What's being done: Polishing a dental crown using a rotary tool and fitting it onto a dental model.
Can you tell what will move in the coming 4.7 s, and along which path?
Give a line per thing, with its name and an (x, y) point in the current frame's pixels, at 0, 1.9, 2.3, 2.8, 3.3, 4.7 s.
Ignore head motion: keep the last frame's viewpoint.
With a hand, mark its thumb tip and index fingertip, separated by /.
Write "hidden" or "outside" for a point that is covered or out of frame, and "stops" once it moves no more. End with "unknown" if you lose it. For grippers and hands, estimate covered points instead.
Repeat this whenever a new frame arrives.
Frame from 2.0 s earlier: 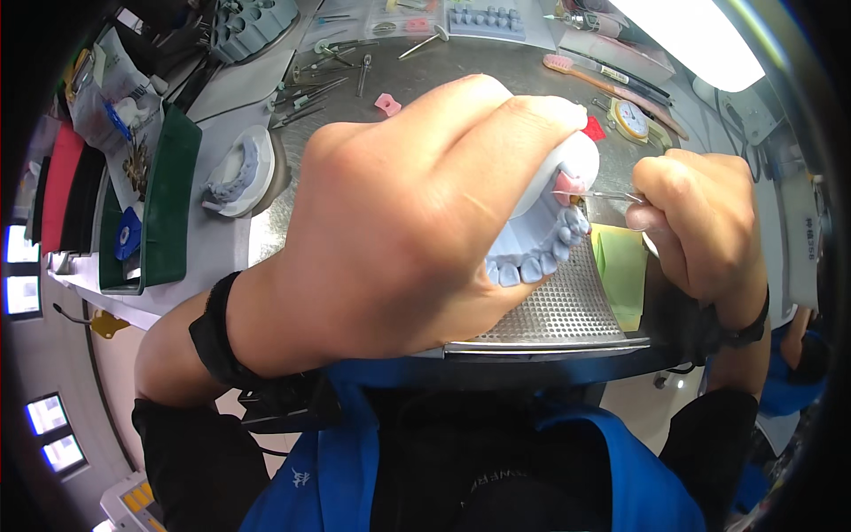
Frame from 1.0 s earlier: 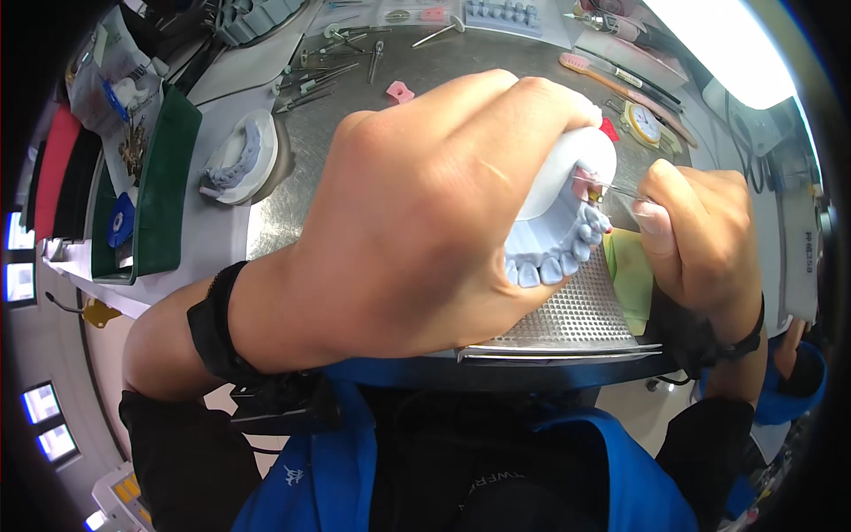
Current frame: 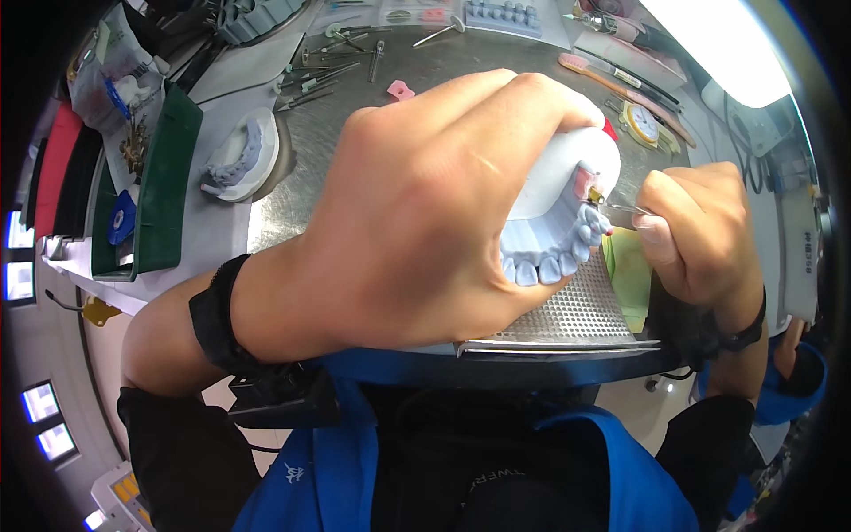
blue dental model on white base with implant post: (556, 210) (540, 188) (532, 180) (532, 183) (533, 195) (535, 201)
thin metal carving knife: (634, 209) (623, 211) (642, 206) (625, 209) (645, 223) (606, 213)
left hand: (554, 224)/(586, 125) (557, 283)/(589, 123) (560, 258)/(580, 99) (554, 257)/(584, 102) (551, 243)/(582, 107) (555, 240)/(592, 115)
right hand: (628, 215)/(649, 207) (643, 226)/(659, 214) (659, 218)/(679, 222) (643, 223)/(665, 227) (664, 226)/(687, 242) (615, 228)/(641, 233)

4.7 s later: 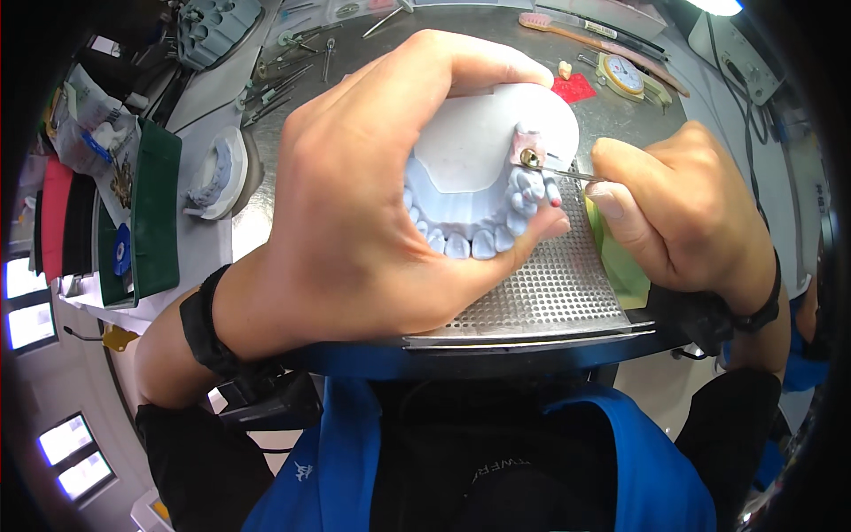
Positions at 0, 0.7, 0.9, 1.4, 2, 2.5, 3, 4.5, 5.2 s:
blue dental model on white base with implant post: (487, 173) (532, 187) (529, 187) (529, 191) (503, 171) (407, 32) (500, 91) (560, 161) (563, 141)
thin metal carving knife: (582, 176) (626, 149) (616, 154) (626, 155) (613, 152) (640, 40) hidden hidden hidden
small ivory dental crown: (565, 69) (565, 69) (565, 69) (565, 69) (565, 69) (565, 69) (572, 68) (607, 133) (643, 120)
left hand: (523, 212)/(531, 65) (544, 292)/(568, 117) (544, 300)/(571, 121) (533, 345)/(569, 124) (528, 275)/(571, 87) (436, 45)/(412, 6) (481, 113)/(485, 69) (542, 112)/(535, 114) (567, 212)/(534, 45)
right hand: (593, 190)/(628, 193) (647, 155)/(677, 136) (639, 159)/(655, 137) (647, 165)/(680, 143) (644, 159)/(658, 141) (625, 34)/(627, 19) (579, 86)/(571, 65) (560, 177)/(582, 122) (571, 154)/(607, 94)

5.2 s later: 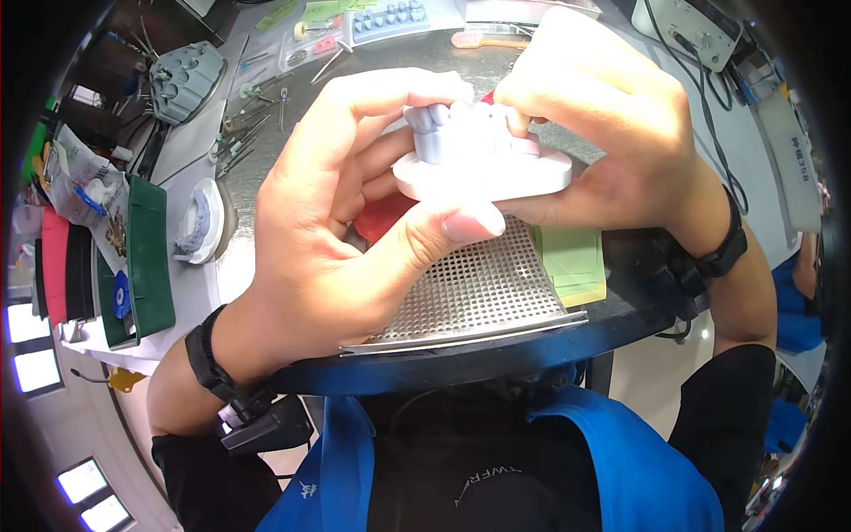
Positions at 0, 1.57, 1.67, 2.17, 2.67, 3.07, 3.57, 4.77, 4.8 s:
blue dental model on white base with implant post: (479, 157) (593, 262) (628, 279) (592, 211) (505, 149) (500, 140) (432, 96) (420, 96) (417, 98)
small ivory dental crown: (517, 124) hidden hidden (524, 113) (552, 109) (531, 96) (457, 94) (440, 96) (438, 97)
left hand: (484, 223)/(443, 71) (419, 2)/(509, 88) outside/(483, 62) (419, 48)/(502, 86) (478, 227)/(449, 79) (471, 202)/(442, 80) (414, 149)/(397, 88) (429, 130)/(406, 85) (429, 132)/(405, 87)
right hand: (501, 165)/(509, 103) (579, 207)/(717, 231) (628, 199)/(760, 242) (609, 158)/(658, 107) (505, 171)/(511, 86) (515, 152)/(505, 69) (583, 24)/outside (462, 96)/(449, 85) (463, 93)/(451, 84)

